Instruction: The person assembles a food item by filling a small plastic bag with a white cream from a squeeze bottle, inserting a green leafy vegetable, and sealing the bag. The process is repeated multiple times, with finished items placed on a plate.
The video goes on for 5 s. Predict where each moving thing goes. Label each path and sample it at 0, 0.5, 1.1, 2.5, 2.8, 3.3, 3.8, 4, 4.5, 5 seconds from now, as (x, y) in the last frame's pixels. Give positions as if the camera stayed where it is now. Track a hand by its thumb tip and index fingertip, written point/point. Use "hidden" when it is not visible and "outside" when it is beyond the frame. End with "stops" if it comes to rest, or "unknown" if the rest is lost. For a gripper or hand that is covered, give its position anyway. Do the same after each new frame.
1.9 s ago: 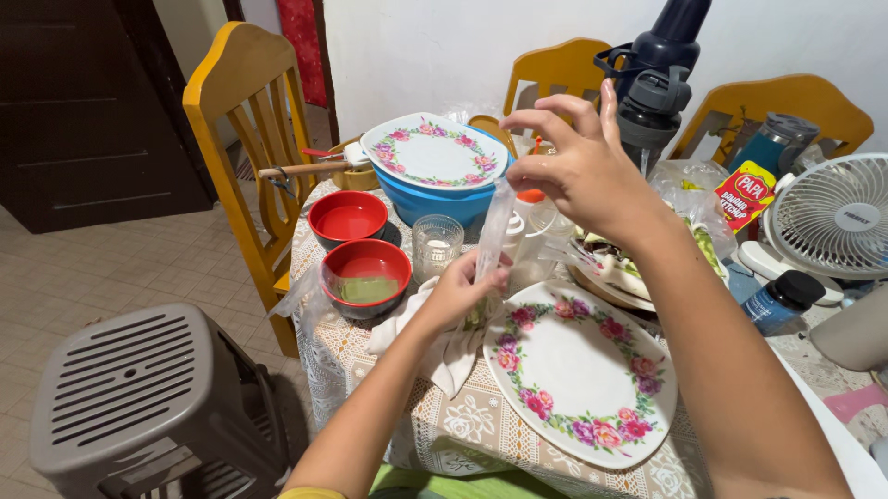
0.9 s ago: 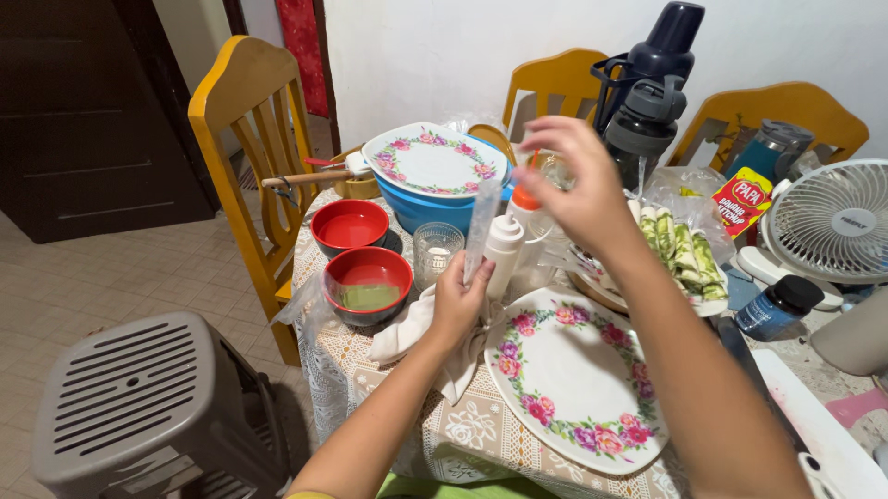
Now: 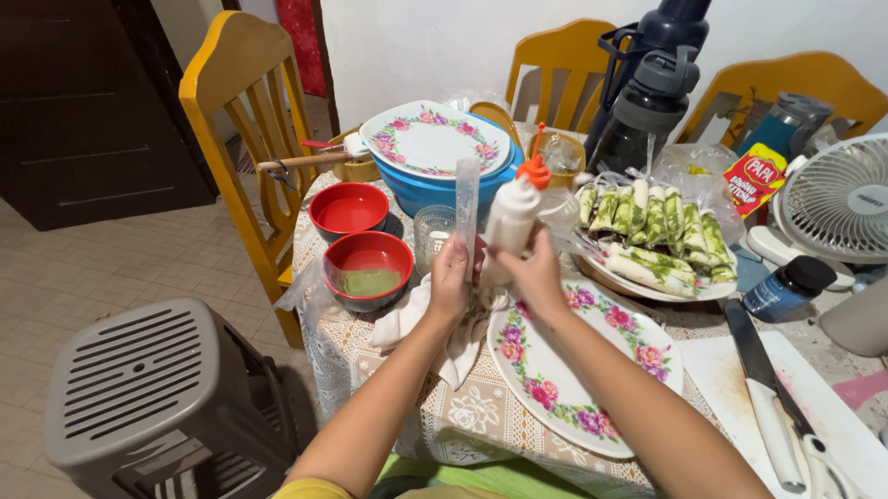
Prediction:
narrow clear plastic bag with green filling: (465, 229) (479, 219) (485, 219) (481, 223) (470, 220) (463, 222) (474, 222) stops
white squeeze bottle: (508, 233) (571, 152) (597, 91) (579, 102) (578, 139) (528, 206) (573, 127) (576, 105) (575, 88) (581, 100)
left hand: (456, 240)/(482, 245) (477, 244)/(487, 247) (483, 242)/(490, 251) (476, 244)/(487, 250) (458, 237)/(482, 241) (448, 235)/(476, 241) (464, 240)/(486, 246) stops
right hand: (493, 249)/(515, 221) (572, 188)/(571, 122) (601, 114)/(564, 89) (587, 126)/(551, 100) (588, 171)/(585, 111) (517, 233)/(539, 180) (587, 155)/(564, 102) (591, 127)/(557, 91) (579, 109)/(545, 89) (596, 120)/(557, 91)

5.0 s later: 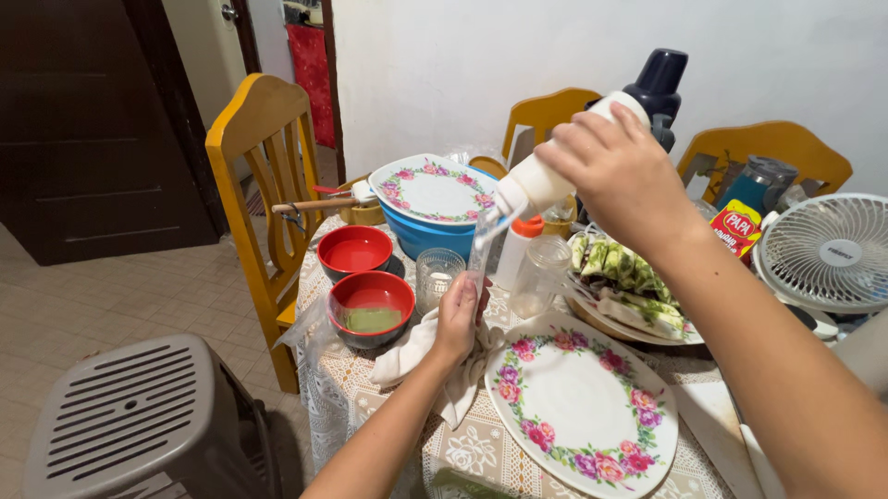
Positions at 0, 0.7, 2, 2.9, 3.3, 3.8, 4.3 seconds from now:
narrow clear plastic bag with green filling: (480, 261) (473, 265) (598, 197) (553, 252) (554, 252) (556, 246) (558, 243)
white squeeze bottle: (569, 158) (497, 275) stops
left hand: (469, 280)/(489, 288) (464, 279)/(486, 287) (565, 284)/(560, 264) (568, 310)/(569, 292) (566, 306)/(568, 292) (557, 297)/(560, 292) (558, 297)/(561, 292)
right hand: (582, 174)/(548, 149) (486, 298)/(508, 262) (625, 138)/(613, 148) (558, 218)/(558, 225) (558, 224)/(566, 235) (557, 229)/(565, 231) (563, 218)/(571, 228)

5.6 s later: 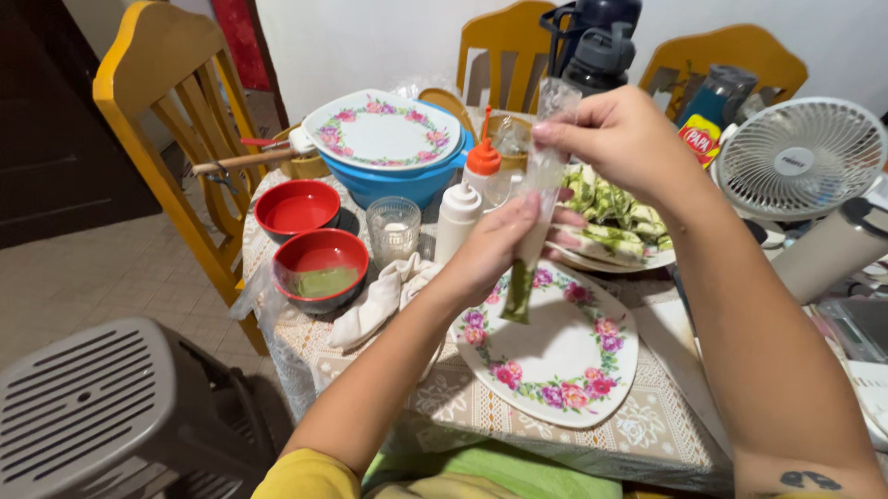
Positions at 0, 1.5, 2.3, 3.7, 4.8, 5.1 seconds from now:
narrow clear plastic bag with green filling: (536, 222) (405, 246) (321, 270) (353, 214) (348, 201) (345, 201)
left hand: (535, 195)/(570, 205) (398, 248)/(421, 261) (340, 203)/(344, 222) (370, 152)/(365, 163) (359, 135)/(355, 145) (356, 134)/(352, 146)
right hand: (542, 133)/(541, 141) (401, 180)/(403, 199) (370, 198)/(332, 179) (385, 191)/(381, 189) (383, 207)/(378, 207) (383, 211)/(376, 207)

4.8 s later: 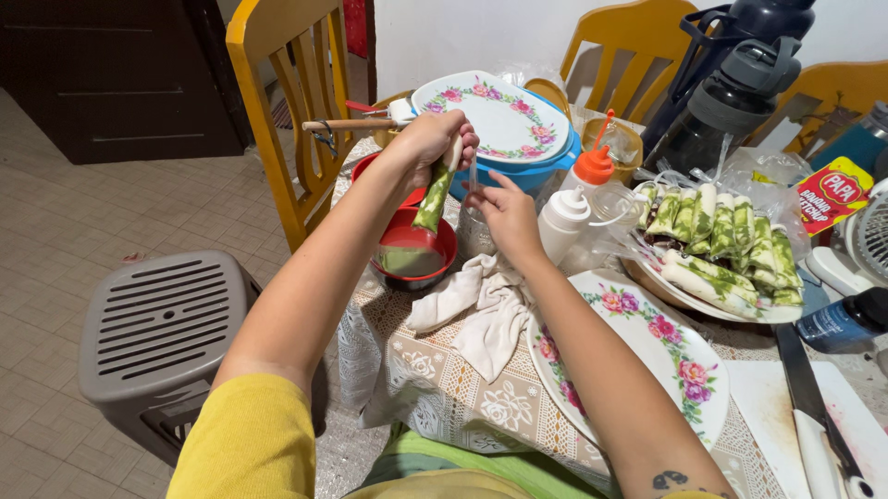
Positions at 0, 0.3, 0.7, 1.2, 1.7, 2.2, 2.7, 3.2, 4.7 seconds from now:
narrow clear plastic bag with green filling: (440, 187) (437, 187) (422, 203) (440, 256) (608, 275) (678, 323) (710, 335) (699, 322) (650, 157)
left hand: (466, 121)/(461, 131) (463, 120)/(458, 132) (445, 132)/(440, 150) (456, 206)/(467, 229) (604, 276)/(612, 288) (716, 291)/(724, 302) (746, 308)/(752, 321) (734, 298)/(740, 309) (680, 123)/(678, 117)
right hand: (473, 199)/(467, 198) (472, 203)/(465, 198) (466, 219)/(461, 211) (494, 304)/(486, 275) (667, 218)/(642, 227) (747, 252)/(735, 271) (798, 261)/(812, 266) (827, 228)/(789, 222) (673, 211)/(673, 197)

